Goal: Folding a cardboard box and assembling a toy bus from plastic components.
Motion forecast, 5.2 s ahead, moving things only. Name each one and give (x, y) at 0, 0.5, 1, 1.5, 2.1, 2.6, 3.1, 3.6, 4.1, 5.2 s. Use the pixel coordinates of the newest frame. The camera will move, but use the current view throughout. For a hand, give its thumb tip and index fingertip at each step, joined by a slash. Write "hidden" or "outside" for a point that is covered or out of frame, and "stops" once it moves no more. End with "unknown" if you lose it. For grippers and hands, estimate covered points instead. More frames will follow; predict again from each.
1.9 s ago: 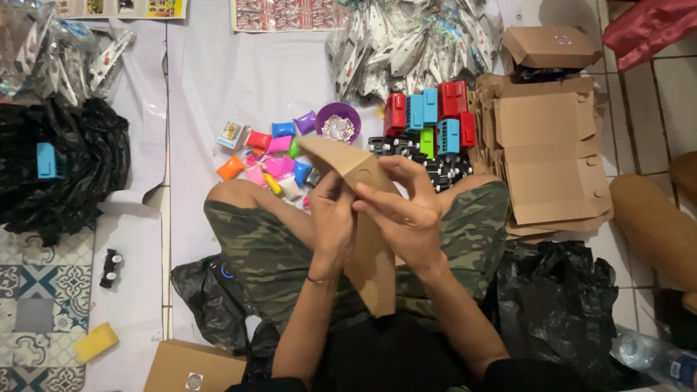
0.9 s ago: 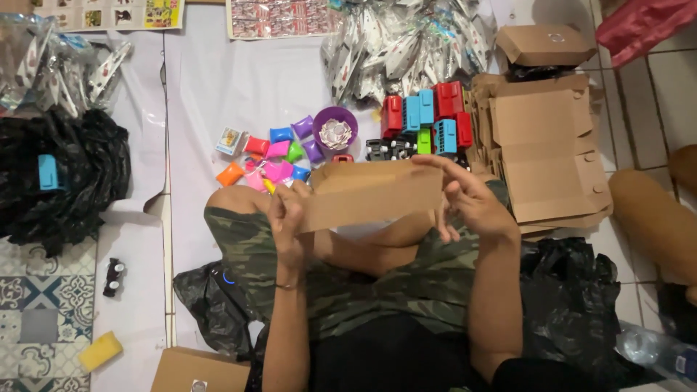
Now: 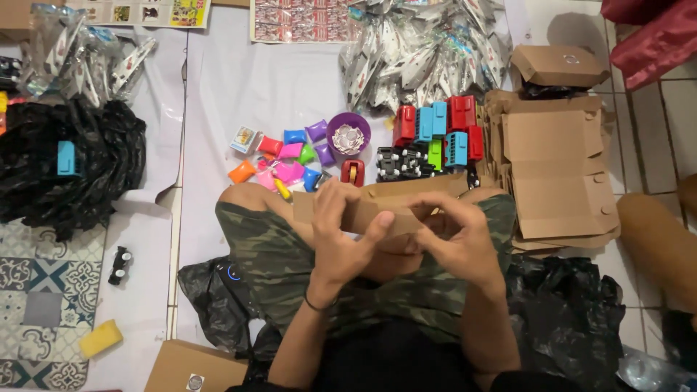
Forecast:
brown folding cardboard box: (387, 207) (380, 205) (389, 189) (386, 191) (390, 188) (387, 197) (389, 205) (392, 203) (391, 207) (392, 222)
left hand: (392, 215)/(362, 203) (362, 195)/(342, 214) (374, 196)/(380, 197) (385, 206)/(395, 197) (389, 208)/(398, 199) (388, 209)/(396, 200) (394, 211)/(401, 202) (398, 214)/(404, 208) (397, 210)/(402, 206) (396, 245)/(400, 233)
right hand: (409, 227)/(405, 204) (403, 211)/(404, 208) (406, 204)/(399, 202) (398, 202)/(395, 202) (398, 207)/(393, 207) (392, 212)/(393, 213) (393, 214)/(402, 214) (403, 214)/(402, 214) (407, 212)/(402, 212) (397, 229)/(389, 219)

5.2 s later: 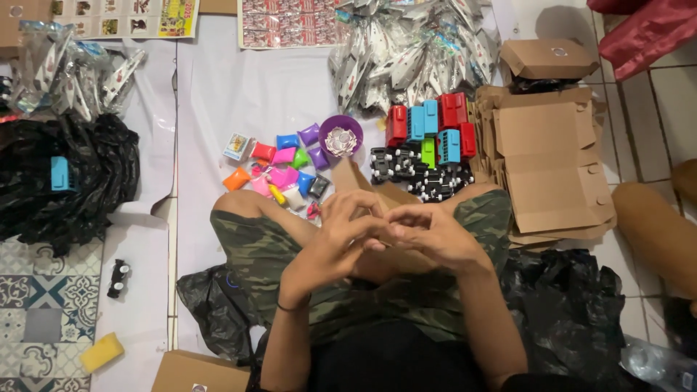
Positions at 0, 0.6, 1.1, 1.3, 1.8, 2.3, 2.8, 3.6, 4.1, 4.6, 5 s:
brown folding cardboard box: (383, 223) (378, 243) (376, 244) (375, 244) (381, 248) (351, 215) (376, 220) (388, 230) (345, 183) (325, 219) (322, 223)
left hand: (388, 246)/(392, 234) (384, 213)/(385, 185) (370, 210)/(378, 192) (366, 206)/(374, 191) (359, 191)/(368, 179) (317, 183)/(314, 170) (363, 208)/(354, 207) (371, 232)/(376, 221) (373, 222)/(373, 210) (363, 214)/(354, 203) (375, 219)/(363, 214)
right hand: (389, 230)/(381, 220) (384, 209)/(372, 207) (377, 207)/(364, 205) (375, 207)/(359, 201) (366, 198)/(359, 214) (370, 242)/(367, 217) (391, 221)/(376, 206) (385, 224)/(373, 217) (372, 226)/(392, 203) (373, 222)/(379, 205) (379, 218)/(383, 215)

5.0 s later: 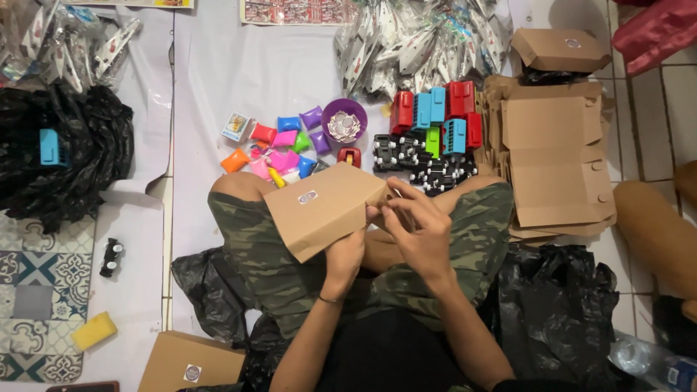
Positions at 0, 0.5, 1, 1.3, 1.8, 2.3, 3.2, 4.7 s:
brown folding cardboard box: (325, 209) (326, 209) (325, 208) (323, 207) (323, 203) (322, 204) (314, 235) (382, 255)
left hand: (379, 207)/(366, 202) (374, 203)/(363, 201) (342, 211)/(333, 205) (337, 214)/(327, 206) (342, 223)/(332, 212) (345, 231)/(334, 217) (404, 248)/(397, 227) (326, 236)/(320, 220)
right hand: (384, 207)/(388, 204) (381, 206)/(386, 204) (380, 205)/(385, 205) (380, 205)/(385, 205) (376, 205)/(381, 205) (374, 206)/(381, 199) (389, 233)/(392, 216) (432, 226)/(419, 220)

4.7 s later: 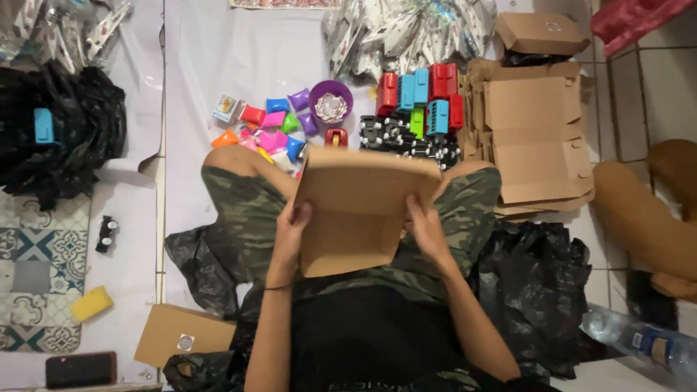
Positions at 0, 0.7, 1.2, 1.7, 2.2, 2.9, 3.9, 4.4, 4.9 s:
brown folding cardboard box: (357, 212) (282, 209) (253, 196) (251, 193) (254, 188) (244, 207) stops
black toy bus chassis with white wheels: hidden hidden hidden hidden hidden (431, 153) (414, 150) (383, 148) (385, 149)
left hand: (310, 203)/(306, 189) (247, 213)/(220, 197) (226, 206)/(194, 205) (224, 219)/(192, 215) (238, 204)/(204, 191) (305, 253)/(326, 218) (399, 157)/(402, 125) (379, 158)/(369, 140) (377, 150)/(374, 147)
right hand: (409, 191)/(398, 189) (327, 182)/(333, 168) (287, 193)/(295, 170) (289, 202)/(294, 166) (419, 159)/(415, 151) (409, 163)/(435, 161) (419, 172)/(446, 144) (380, 180)/(404, 148) (399, 165)/(402, 149)

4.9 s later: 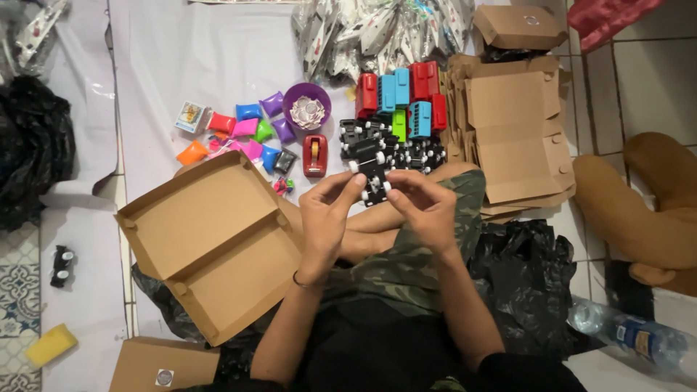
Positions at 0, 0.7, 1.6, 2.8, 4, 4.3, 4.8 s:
black toy bus chassis with white wheels: (371, 174) (374, 174) (373, 169) (380, 174) (377, 179) (379, 182) (407, 170)
left hand: (363, 177)/(359, 173) (365, 179)/(365, 182) (363, 174)/(364, 176) (373, 181)/(371, 178) (373, 183)/(371, 184) (376, 185)/(374, 186) (404, 219)/(367, 157)
right hand: (388, 192)/(390, 174) (392, 178)/(386, 207) (393, 192)/(389, 178) (392, 166)/(392, 156) (400, 167)/(382, 157) (405, 161)/(379, 171) (433, 144)/(411, 150)

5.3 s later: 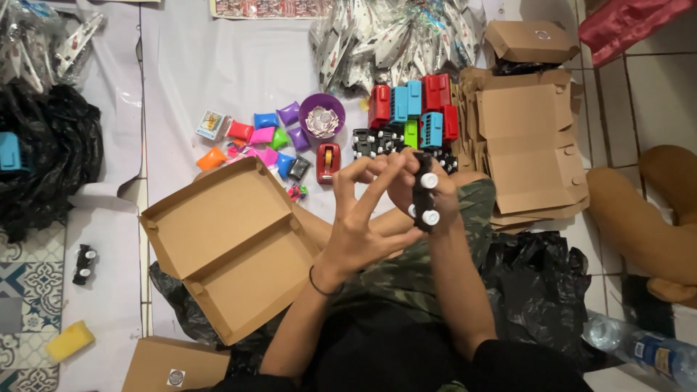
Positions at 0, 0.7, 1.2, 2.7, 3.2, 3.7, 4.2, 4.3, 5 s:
black toy bus chassis with white wheels: (423, 193) (364, 176) (368, 197) (373, 196) (371, 193) (377, 186) (386, 186) (387, 186) (363, 168)
left hand: (426, 229)/(399, 161) (400, 188)/(329, 148) (389, 242)/(363, 151) (362, 190)/(348, 155) (375, 185)/(365, 165) (368, 182)/(351, 161) (372, 173)/(364, 156) (372, 171)/(365, 155) (362, 169)/(363, 151)
right hand: (415, 174)/(414, 169) (378, 208)/(382, 176) (379, 224)/(402, 184) (381, 218)/(397, 178) (387, 192)/(386, 151) (389, 212)/(426, 140) (387, 209)/(428, 154) (386, 207)/(428, 158) (369, 199)/(385, 166)

